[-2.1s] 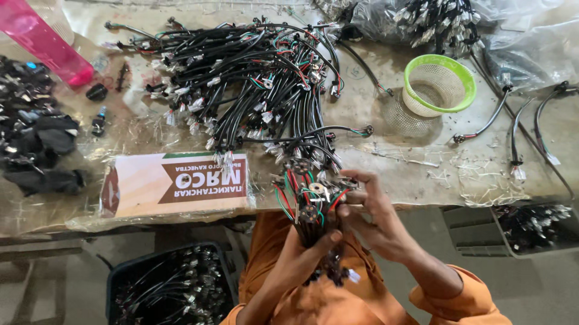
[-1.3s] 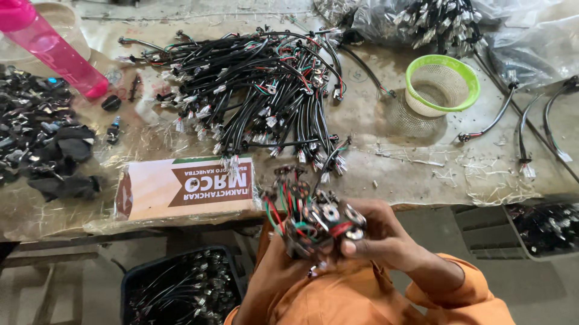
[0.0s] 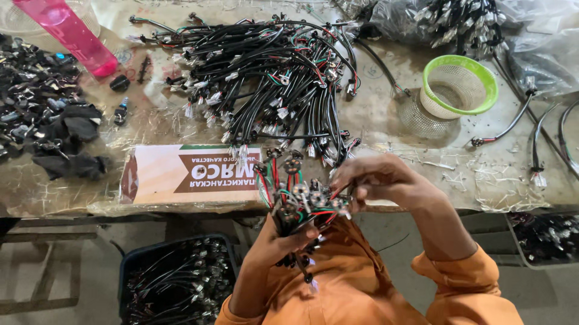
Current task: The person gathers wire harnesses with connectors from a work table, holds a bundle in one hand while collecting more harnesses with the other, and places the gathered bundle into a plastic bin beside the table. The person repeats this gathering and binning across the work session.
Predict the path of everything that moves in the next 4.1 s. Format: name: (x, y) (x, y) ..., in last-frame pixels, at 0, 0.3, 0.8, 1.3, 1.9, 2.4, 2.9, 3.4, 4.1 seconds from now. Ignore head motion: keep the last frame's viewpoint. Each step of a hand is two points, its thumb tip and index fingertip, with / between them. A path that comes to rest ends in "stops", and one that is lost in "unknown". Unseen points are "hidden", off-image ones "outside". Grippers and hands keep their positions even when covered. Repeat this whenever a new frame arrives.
thick bundle of black wire harnesses: (297, 217) (288, 214) (246, 211) (241, 209) (284, 227) (248, 214) (294, 207) (274, 221) (245, 231)
black wire harness with white connector: (323, 132) (323, 132) (323, 132) (328, 178) (323, 226) hidden hidden hidden hidden
black wire harness with white connector: hidden hidden hidden hidden hidden (344, 122) (320, 157) (318, 148) (311, 156)
left hand: (316, 232)/(312, 231) (308, 223)/(303, 220) (245, 202)/(245, 203) (254, 201)/(256, 206) (306, 236)/(301, 229) (269, 210)/(267, 206) (305, 197)/(306, 200) (276, 242)/(272, 240) (249, 237)/(247, 235)
right hand: (356, 191)/(341, 185) (348, 180)/(339, 177) (361, 150)/(347, 134) (366, 153)/(354, 139) (344, 220)/(339, 238) (348, 137)/(351, 114) (321, 227)/(318, 199) (312, 199)/(305, 169) (338, 173)/(337, 153)

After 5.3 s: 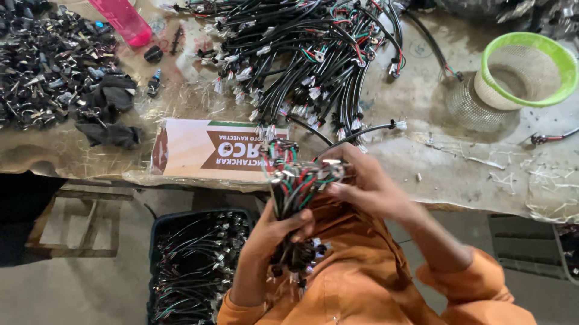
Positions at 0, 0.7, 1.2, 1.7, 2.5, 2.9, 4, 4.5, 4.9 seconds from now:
thick bundle of black wire harnesses: (294, 208) (274, 206) (269, 203) (285, 202) (279, 236) (304, 232) (312, 214) (308, 214) (296, 203)
black wire harness with white connector: (321, 135) (321, 135) (321, 137) (306, 182) hidden hidden hidden hidden hidden
black wire harness with white connector: (357, 134) (339, 134) hidden hidden hidden hidden hidden hidden hidden
black wire harness with white connector: hidden hidden hidden hidden hidden hidden (371, 154) (388, 153) (322, 181)
left hand: (309, 214)/(309, 204) (283, 198)/(284, 189) (280, 197)/(282, 193) (292, 187)/(292, 180) (291, 245)/(288, 224) (319, 249)/(314, 232) (326, 206)/(324, 199) (315, 207)/(313, 199) (311, 211)/(307, 199)
right hand: (327, 191)/(318, 159) (367, 171)/(374, 170) (342, 154)/(346, 139) (333, 198)/(327, 185) (357, 256)/(344, 240) (428, 229)/(413, 209) (389, 195)/(395, 190) (369, 226)/(374, 232) (353, 233)/(353, 208)

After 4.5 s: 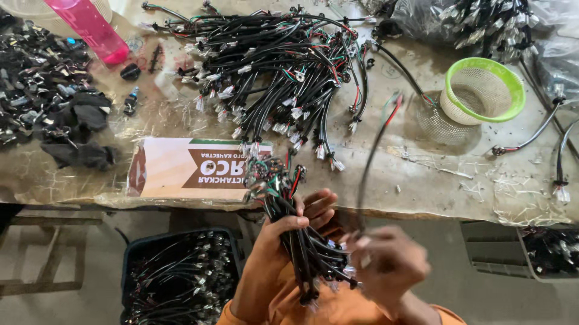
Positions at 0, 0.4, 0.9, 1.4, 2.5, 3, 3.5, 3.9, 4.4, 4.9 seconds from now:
thick bundle of black wire harnesses: (294, 230) (282, 219) (272, 243) (270, 242) outside outside (171, 274) (172, 274) (175, 265) hidden
large pile of black wire harnesses: (276, 70) (276, 70) (276, 70) (276, 70) (276, 70) (276, 70) (276, 70) (276, 70) (276, 70) (290, 82)
black wire harness with white connector: (368, 167) (306, 196) hidden hidden hidden hidden hidden hidden hidden hidden
left hand: (301, 222)/(298, 214) (296, 226)/(292, 214) (278, 269)/(289, 245) (275, 263)/(281, 245) outside/(88, 322) (157, 305)/(150, 309) (159, 262)/(115, 304) (172, 254)/(137, 268) (180, 201)/(157, 196) unknown
right hand: (354, 239)/(360, 244) (339, 247)/(338, 221) (357, 220)/(351, 222) (347, 218)/(341, 196) unknown

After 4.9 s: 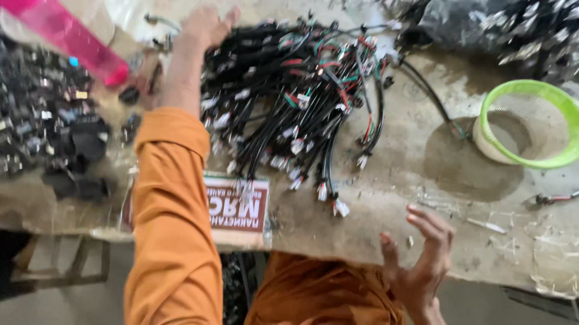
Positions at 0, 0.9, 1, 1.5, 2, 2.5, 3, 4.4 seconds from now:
small bundle of black wire harnesses: hidden (324, 48) (302, 20) (205, 67) (272, 277) (301, 284) (288, 271) (308, 292)
large pile of black wire harnesses: (292, 107) (313, 126) stops
black wire harness with white connector: hidden (413, 171) (413, 171) (413, 171) (413, 171) (413, 171) (361, 239) (334, 297)
right hand: (389, 232)/(414, 221) (386, 239)/(401, 236) (385, 238)/(399, 235) (383, 243)/(399, 226) (326, 320)/(330, 270) (366, 287)/(360, 267) (340, 299)/(346, 295) (335, 305)/(341, 296)

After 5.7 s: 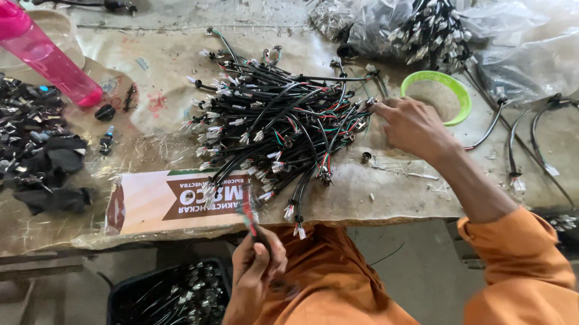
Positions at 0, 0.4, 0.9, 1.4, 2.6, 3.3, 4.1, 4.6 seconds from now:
small bundle of black wire harnesses: (261, 242) (247, 243) (252, 245) (281, 243) (272, 237) (310, 257) (256, 254) (318, 214)
black wire harness with white connector: hidden hidden hidden hidden (340, 187) (334, 271) hidden hidden
left hand: (257, 245)/(277, 243) (247, 250)/(262, 257) (251, 251)/(265, 259) (286, 255)/(301, 241) (276, 243)/(289, 235) (320, 268)/(324, 256) (260, 261)/(273, 264) (326, 209)/(332, 219)
right hand: (388, 126)/(375, 111) (394, 111)/(390, 108) (385, 117)/(378, 111) (376, 242)/(387, 231) (379, 195)/(371, 182) (368, 286)/(384, 275) (399, 201)/(398, 194) (380, 230)/(386, 211)

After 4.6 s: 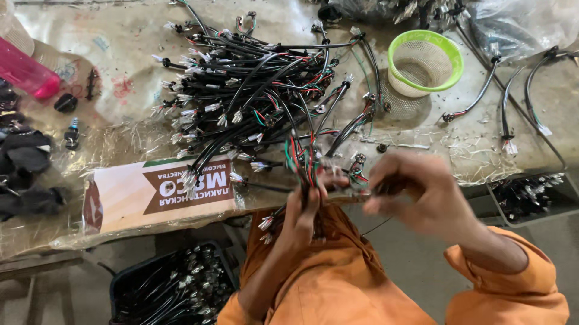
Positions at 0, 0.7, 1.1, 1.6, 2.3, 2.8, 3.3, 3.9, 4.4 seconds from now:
small bundle of black wire harnesses: (308, 194) (305, 211) (304, 240) (267, 228) (278, 204) (289, 208) (248, 186) (191, 190) (282, 254)
black wire harness with white connector: (289, 190) (289, 190) (289, 190) (289, 190) (289, 190) hidden hidden (306, 209) (336, 254)
left hand: (315, 189)/(322, 197) (313, 216)/(319, 223) (310, 246)/(312, 254) (278, 229)/(284, 233) (284, 211)/(282, 205) (283, 198)/(293, 186) (255, 193)/(262, 187) (193, 198)/(203, 196) (284, 264)/(300, 249)
right hand: (370, 207)/(376, 187) (404, 304)/(416, 267) (345, 256)/(354, 246) (351, 187)/(350, 174) (345, 169)/(345, 157) (349, 234)/(343, 220) (341, 222)/(340, 207) (339, 241)/(341, 230) (360, 279)/(361, 266)

